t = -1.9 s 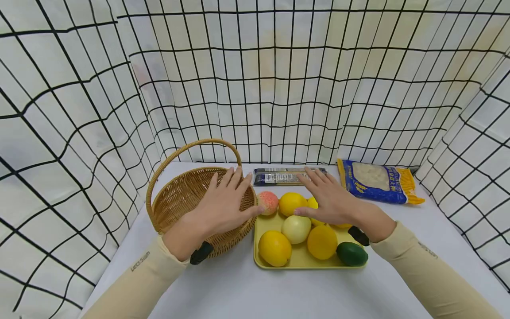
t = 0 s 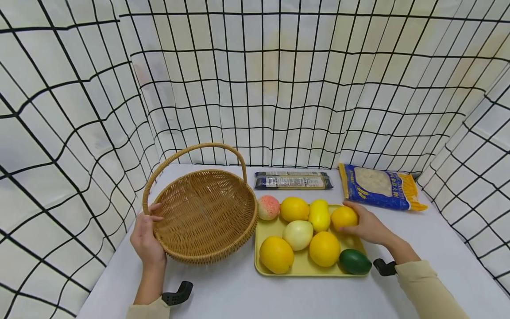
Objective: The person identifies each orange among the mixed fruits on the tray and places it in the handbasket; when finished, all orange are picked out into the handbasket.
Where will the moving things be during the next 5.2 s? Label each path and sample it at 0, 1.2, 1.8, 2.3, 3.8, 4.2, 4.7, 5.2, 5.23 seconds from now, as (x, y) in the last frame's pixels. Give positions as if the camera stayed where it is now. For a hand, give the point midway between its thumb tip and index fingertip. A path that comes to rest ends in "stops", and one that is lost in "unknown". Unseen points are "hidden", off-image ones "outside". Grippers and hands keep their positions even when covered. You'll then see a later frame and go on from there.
orange: (344, 219) (307, 202) (268, 200) (247, 205) (208, 235) (207, 238) (206, 245) (213, 239) (214, 239)
left hand: (146, 216) (152, 223) (153, 223) stops
right hand: (330, 213) (292, 197) (256, 196) (236, 200) (196, 231) (194, 235) (195, 236) (200, 225) (201, 225)

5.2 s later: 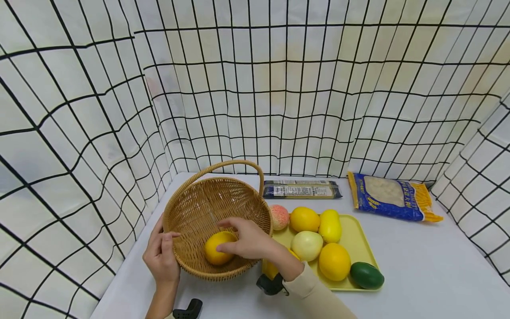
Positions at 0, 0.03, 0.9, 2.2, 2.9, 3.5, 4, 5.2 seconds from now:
orange: (277, 267) (277, 267) (277, 267) (277, 267) (285, 265) (282, 267) (290, 250) (281, 221)
right hand: (208, 234) (209, 233) (253, 223) (272, 248) (262, 260) (261, 264) (268, 246) (266, 215)

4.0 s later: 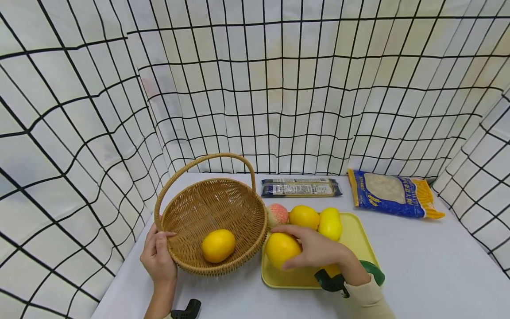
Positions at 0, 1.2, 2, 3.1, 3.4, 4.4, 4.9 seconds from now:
orange: (283, 251) (274, 221) (242, 226) (225, 242) (223, 252) (221, 255) (215, 245)
right hand: (266, 246) (263, 215) (230, 221) (208, 237) (207, 243) (213, 238) (233, 229)

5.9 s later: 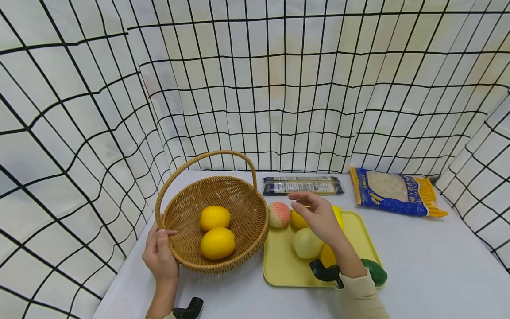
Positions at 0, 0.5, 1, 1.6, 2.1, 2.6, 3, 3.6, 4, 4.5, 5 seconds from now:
orange: (328, 256) (328, 256) (328, 256) (328, 256) (333, 263) (333, 261) (336, 256) (335, 250) (311, 243) (278, 243) (269, 236)
right hand: (281, 199) (286, 203) (305, 220) (323, 237) (317, 251) (315, 256) (320, 249) (318, 242) (297, 237) (265, 237) (255, 230)

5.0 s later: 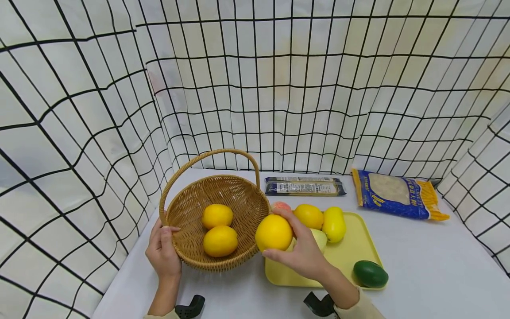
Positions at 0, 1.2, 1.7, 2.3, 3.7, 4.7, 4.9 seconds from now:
orange: (273, 235) (248, 234) (247, 236) (243, 245) (243, 215) stops
right hand: (258, 229) (232, 228) (231, 232) (231, 237) (279, 204) (310, 202) (312, 203)

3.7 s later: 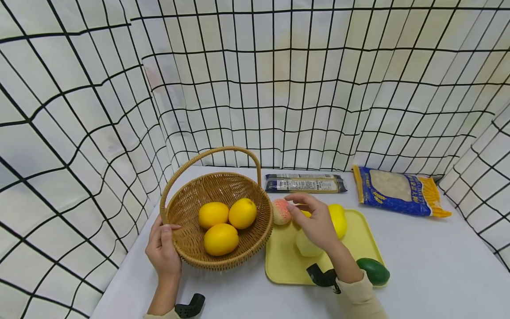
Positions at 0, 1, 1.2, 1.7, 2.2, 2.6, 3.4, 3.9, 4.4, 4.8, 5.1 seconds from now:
right hand: (279, 202) (311, 200) (312, 201) (315, 202) (316, 204) (311, 205) (309, 207) (296, 207) (289, 208) (292, 206) (294, 200)

